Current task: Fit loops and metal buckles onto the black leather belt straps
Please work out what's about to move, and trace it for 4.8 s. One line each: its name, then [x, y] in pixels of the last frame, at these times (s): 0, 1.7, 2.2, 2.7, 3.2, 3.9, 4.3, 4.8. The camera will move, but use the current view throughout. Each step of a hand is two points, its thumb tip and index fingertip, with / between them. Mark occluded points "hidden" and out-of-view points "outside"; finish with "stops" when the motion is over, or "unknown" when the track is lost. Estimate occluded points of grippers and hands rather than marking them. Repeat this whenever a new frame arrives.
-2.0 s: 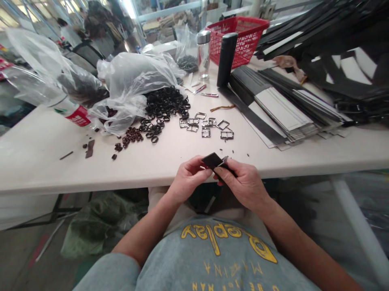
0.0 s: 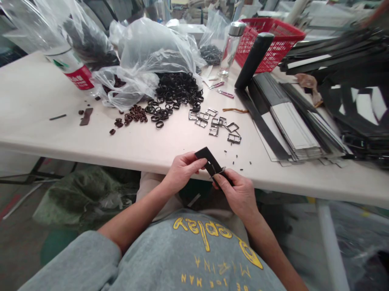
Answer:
black leather belt strap: [213, 165] hidden hidden [209, 186] [212, 194] [212, 194] [225, 205] [212, 140]
metal belt buckle: [219, 171] hidden hidden hidden hidden [208, 191] [218, 202] [207, 167]

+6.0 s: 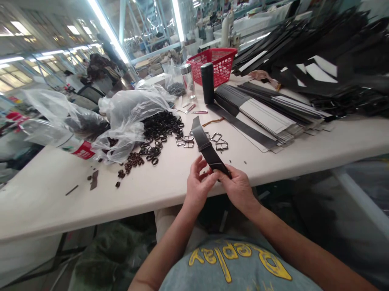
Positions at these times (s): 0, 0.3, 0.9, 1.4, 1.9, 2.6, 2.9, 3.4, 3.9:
metal belt buckle: [216, 166] [220, 168] [225, 171] [222, 170] [218, 165] [217, 165] [218, 165] [221, 167] [222, 164]
black belt loop: hidden hidden hidden [172, 158] [207, 165] [211, 163] [214, 163] [214, 167] [220, 170]
left hand: [216, 173]/[203, 157] [218, 165]/[212, 157] [162, 160]/[164, 160] [172, 160]/[171, 162] [206, 163]/[205, 163] [210, 160]/[210, 158] [213, 163]/[210, 158] [219, 170]/[221, 166] [221, 169]/[218, 174]
right hand: [213, 170]/[209, 171] [215, 172]/[211, 173] [221, 164]/[218, 168] [217, 166]/[215, 172] [216, 165]/[214, 172] [215, 166]/[212, 170] [214, 167]/[213, 172] [219, 172]/[216, 174] [223, 167]/[220, 172]

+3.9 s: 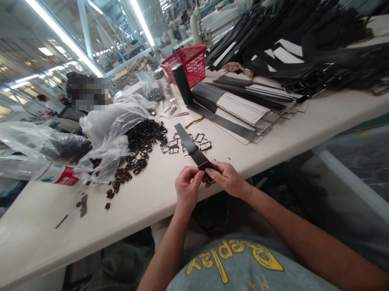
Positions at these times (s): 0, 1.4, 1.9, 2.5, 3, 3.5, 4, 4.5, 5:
black leather belt strap: [192, 149] [115, 160] [177, 164] [184, 151] [184, 151] [173, 158] [165, 157] [180, 163] [276, 32]
black belt loop: [193, 150] hidden hidden [198, 163] hidden hidden hidden hidden hidden
left hand: [204, 172]/[203, 177] [202, 170]/[206, 163] [203, 164]/[208, 165] [188, 159]/[198, 154] [195, 161]/[199, 158] [201, 163]/[196, 159] [191, 161]/[195, 156] [205, 167]/[209, 162] [194, 163]/[203, 159]
right hand: [204, 170]/[204, 175] [202, 173]/[203, 179] [200, 174]/[193, 168] [201, 168]/[201, 172] [200, 168]/[199, 170] [199, 169]/[197, 166] [197, 169]/[197, 171] [207, 176]/[204, 174] [310, 44]/[305, 48]

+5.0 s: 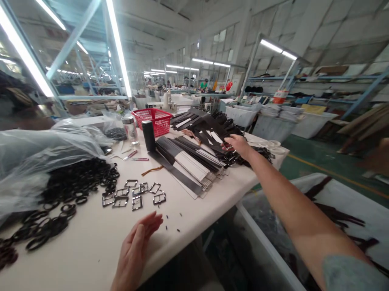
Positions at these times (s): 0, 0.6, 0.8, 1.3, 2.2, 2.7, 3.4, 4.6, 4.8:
black leather belt strap: [176, 173] [176, 173] [169, 167] [165, 163] [162, 191] [169, 240] [151, 265] [170, 226] [169, 227]
left hand: [143, 222]/[153, 215] [152, 225]/[160, 219] [153, 225]/[161, 219] [153, 224]/[161, 218] [142, 192]/[156, 191] [141, 233]/[141, 221] [136, 258]/[136, 240] [35, 248]/[40, 246] [48, 240]/[50, 243]
right hand: [224, 141]/[222, 141] [181, 167]/[183, 163] [174, 175]/[177, 172] [165, 170]/[171, 166] [173, 198]/[174, 187] [177, 250]/[175, 226] [146, 271]/[149, 260] [167, 229]/[172, 226] [165, 231]/[170, 227]

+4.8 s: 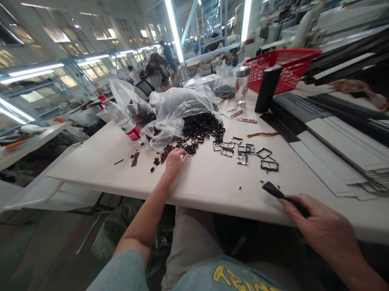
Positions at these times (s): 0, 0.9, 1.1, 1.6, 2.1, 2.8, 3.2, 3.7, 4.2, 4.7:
black leather belt strap: [287, 200] [273, 220] [275, 227] [280, 219] [266, 218] [273, 213] [275, 209] [285, 216] [295, 210] [278, 209]
metal belt buckle: [243, 159] [243, 159] [243, 159] [243, 159] [243, 159] [243, 159] [243, 159] [242, 158] [248, 167] [257, 182]
black belt loop: [184, 156] [248, 205] [252, 214] [274, 214] [278, 216] [282, 218] hidden hidden hidden hidden
left hand: [190, 156]/[191, 158] [253, 195]/[250, 197] [258, 201]/[254, 208] [268, 204]/[287, 204] [267, 204]/[281, 205] [262, 196]/[254, 188] [272, 200]/[263, 193] [242, 158]/[243, 159] [249, 158]/[248, 161] [257, 169]/[250, 172]
right hand: [284, 200]/[285, 199] [269, 219]/[268, 221] [269, 226]/[269, 230] [276, 217]/[274, 220] [273, 225]/[269, 231] [284, 223]/[275, 202] [269, 212]/[271, 200] [282, 216]/[281, 209] [289, 211]/[289, 202] [276, 213]/[274, 202]

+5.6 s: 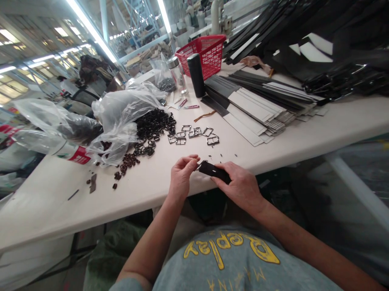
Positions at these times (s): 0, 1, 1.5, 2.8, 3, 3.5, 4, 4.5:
black leather belt strap: [215, 171] [210, 169] [208, 171] [223, 188] [280, 136] [195, 142] [197, 135] [201, 134]
metal belt buckle: [199, 167] [214, 174] [213, 175] [211, 191] [212, 190] [200, 165] [204, 157] hidden
black belt loop: hidden hidden hidden hidden hidden [198, 152] [201, 144] [205, 141]
left hand: [197, 160]/[195, 164] [210, 171]/[207, 169] [208, 170]/[201, 164] [214, 196]/[220, 193] [214, 192]/[221, 193] [205, 170]/[206, 168] [212, 165]/[213, 163] [212, 151]/[202, 137]
right hand: [215, 175]/[214, 167] [214, 179]/[215, 186] [212, 179]/[214, 188] [232, 189]/[240, 195] [225, 173]/[226, 187] [199, 173]/[195, 169] [202, 159]/[199, 159] [208, 155]/[210, 157]

